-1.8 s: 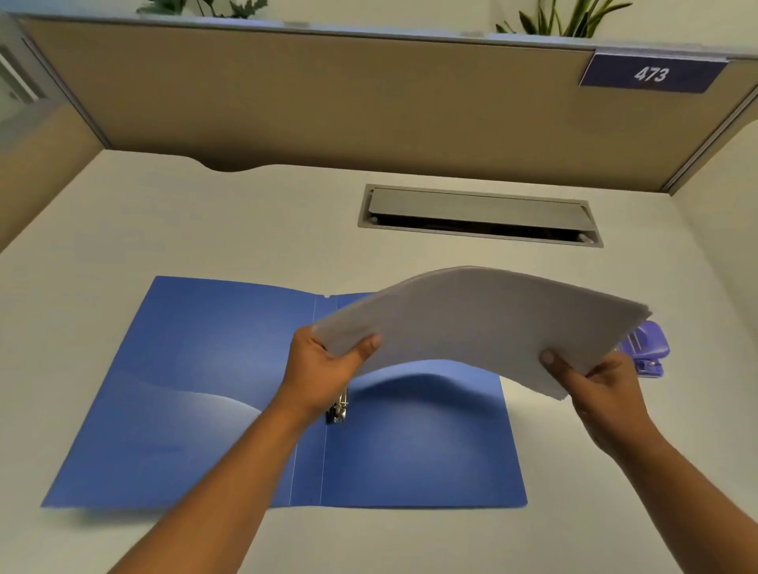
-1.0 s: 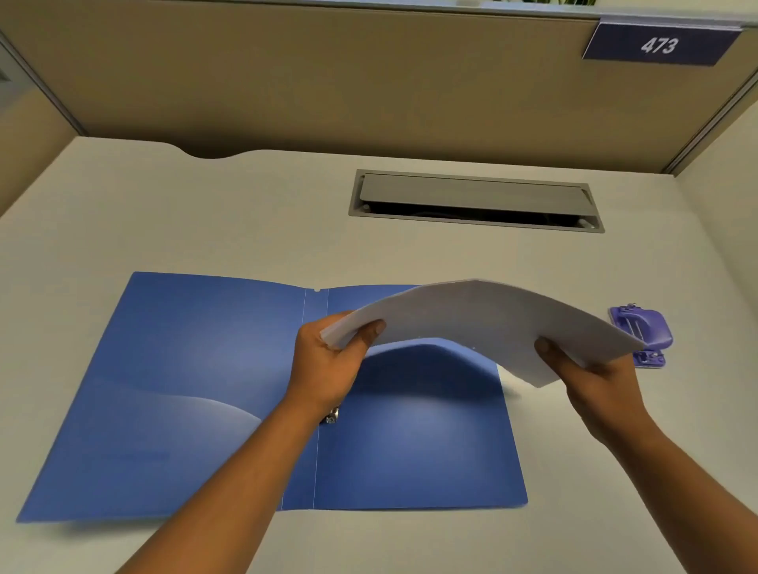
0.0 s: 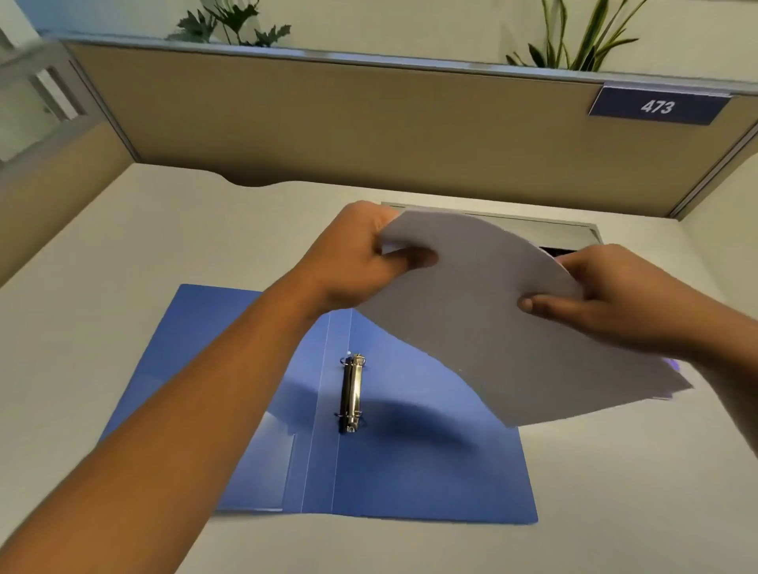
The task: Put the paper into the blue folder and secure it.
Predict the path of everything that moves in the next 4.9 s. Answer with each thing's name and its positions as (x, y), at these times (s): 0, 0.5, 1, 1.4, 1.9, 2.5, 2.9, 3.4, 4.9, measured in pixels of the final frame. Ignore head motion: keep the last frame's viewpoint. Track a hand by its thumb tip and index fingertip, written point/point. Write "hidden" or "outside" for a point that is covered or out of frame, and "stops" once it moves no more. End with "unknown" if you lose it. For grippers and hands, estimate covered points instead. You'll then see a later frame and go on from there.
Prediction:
stack of white punched paper: (497, 320) (465, 355) (450, 410) (420, 382) (416, 375) (420, 377) (417, 378) (423, 379) (412, 400)
left hand: (427, 253)/(425, 242) (368, 295)/(399, 308) (369, 408)/(381, 419) (331, 372)/(337, 370) (350, 354)/(354, 350) (344, 367)/(343, 365) (349, 407)/(350, 399) (356, 406)/(352, 397) (324, 402)/(325, 416)
right hand: (521, 298)/(520, 303) (504, 357)/(498, 364) (478, 381)/(475, 394) (440, 354)/(445, 364) (436, 347)/(443, 357) (442, 353)/(444, 359) (437, 354)/(438, 359) (443, 357)/(444, 362) (422, 387)/(426, 380)

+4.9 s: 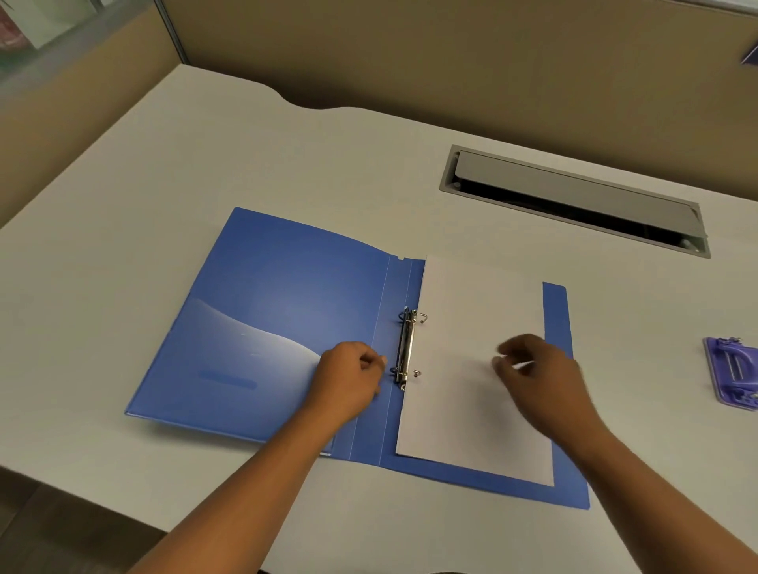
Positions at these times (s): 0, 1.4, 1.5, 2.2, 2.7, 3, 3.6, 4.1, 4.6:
left hand: (381, 355)/(380, 370) (404, 348)/(393, 355) (414, 349)/(400, 355) (433, 363)/(423, 317) (416, 392)/(434, 307) (420, 388)/(426, 315) (425, 383)/(425, 317) (435, 390)/(431, 304) (504, 481)/(500, 408)
right hand: (494, 357)/(498, 351) (429, 358)/(427, 382) (430, 358)/(425, 381) (434, 360)/(427, 381) (433, 360)/(427, 382) (434, 359)/(428, 381) (432, 361)/(428, 382) (440, 364)/(435, 381) (551, 431)/(557, 425)

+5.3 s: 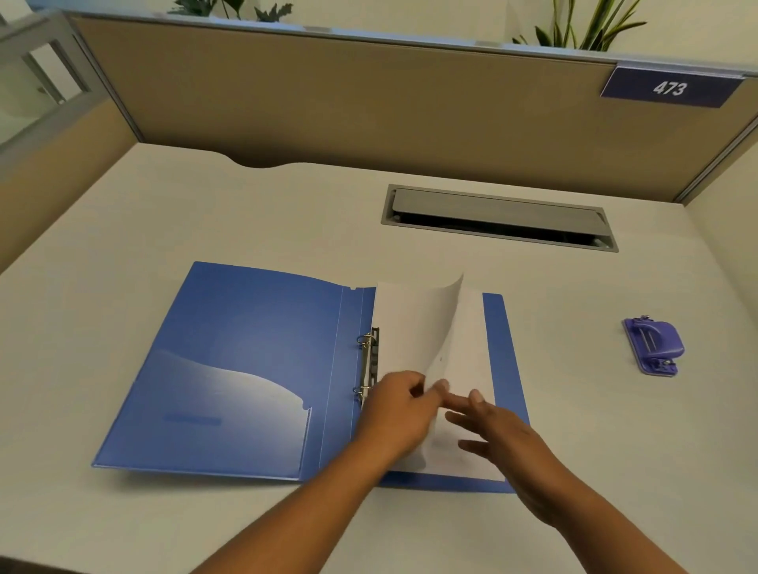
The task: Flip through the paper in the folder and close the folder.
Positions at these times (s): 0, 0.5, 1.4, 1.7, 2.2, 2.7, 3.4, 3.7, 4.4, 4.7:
stack of white punched paper: (432, 369) (391, 375) (384, 377) (385, 376) (387, 375) (389, 378) (389, 383) (393, 381) (416, 379) (413, 380)
left hand: (449, 376)/(441, 396) (278, 384)/(267, 412) (283, 393)/(272, 406) (287, 404)/(279, 376) (452, 477)/(425, 409) (453, 480)/(420, 419) (449, 510)/(408, 448) (463, 498)/(436, 438) (462, 421)/(429, 434) (414, 383)/(394, 414)
right hand: (466, 391)/(439, 395) (486, 457)/(507, 442) (466, 448)/(496, 446) (457, 433)/(472, 450) (483, 423)/(479, 443) (482, 440)/(484, 461) (486, 451)/(494, 480) (478, 447)/(477, 463) (493, 441)/(485, 461) (485, 418)/(482, 454)

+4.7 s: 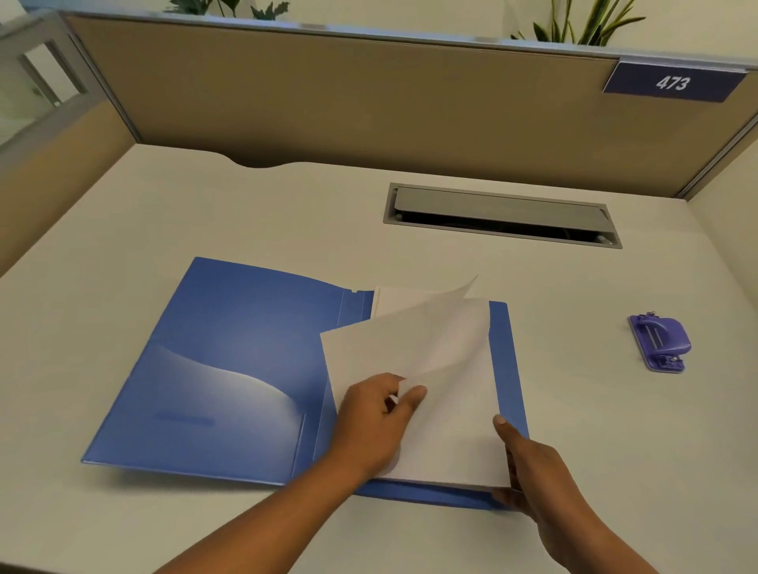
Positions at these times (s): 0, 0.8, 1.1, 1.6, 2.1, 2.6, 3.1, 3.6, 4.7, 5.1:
stack of white punched paper: (420, 381) (390, 377) (380, 377) (391, 374) (378, 382) (384, 382) (385, 382) (377, 381) (387, 364) (386, 368)
left hand: (423, 384)/(403, 415) (281, 450)/(333, 379) (357, 393)/(354, 357) (312, 312)/(303, 300) (362, 409)/(349, 356) (387, 419)/(372, 367) (390, 421)/(371, 368) (426, 477)/(368, 370) (451, 426)/(399, 348) (385, 353)/(383, 354)
right hand: (494, 418)/(491, 455) (478, 420)/(463, 430) (462, 411)/(455, 425) (340, 476)/(347, 395) (380, 487)/(392, 421) (433, 473)/(454, 439) (421, 520)/(464, 440) (420, 493)/(459, 428) (430, 381)/(429, 383) (435, 367)/(432, 382)

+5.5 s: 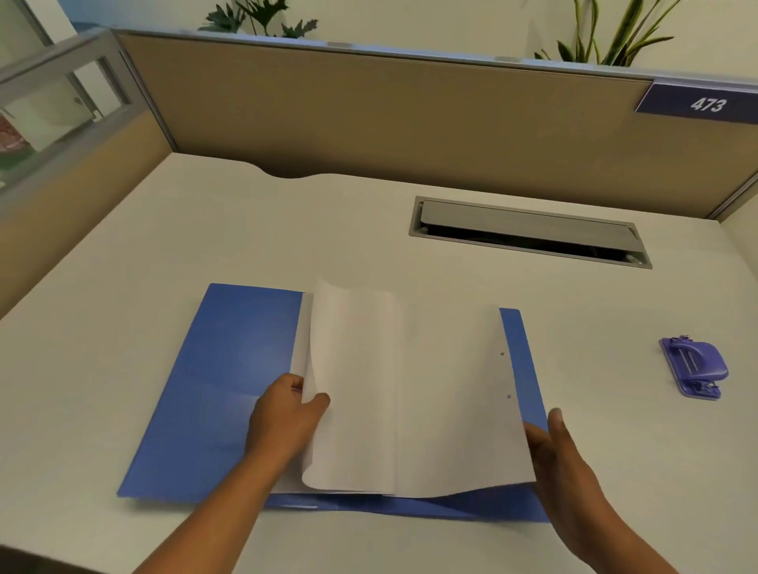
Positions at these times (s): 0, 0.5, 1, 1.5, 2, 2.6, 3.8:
stack of white punched paper: (405, 393) (362, 384) (347, 392) (343, 395) (362, 386) (362, 386) hidden
blue ring binder folder: (351, 400) (351, 400) (351, 400) (351, 400) (351, 400) (353, 397) (460, 400)
left hand: (323, 393)/(312, 388) (303, 376)/(285, 371) (298, 371)/(299, 400) (307, 413)/(291, 417) (306, 379)/(287, 371) (179, 354)/(190, 352) (467, 423)/(432, 364)
right hand: (545, 407)/(489, 423) (416, 431)/(406, 382) (387, 430)/(382, 385) (397, 453)/(410, 386) (441, 411)/(443, 381) (546, 414)/(553, 403) (501, 456)/(511, 407)

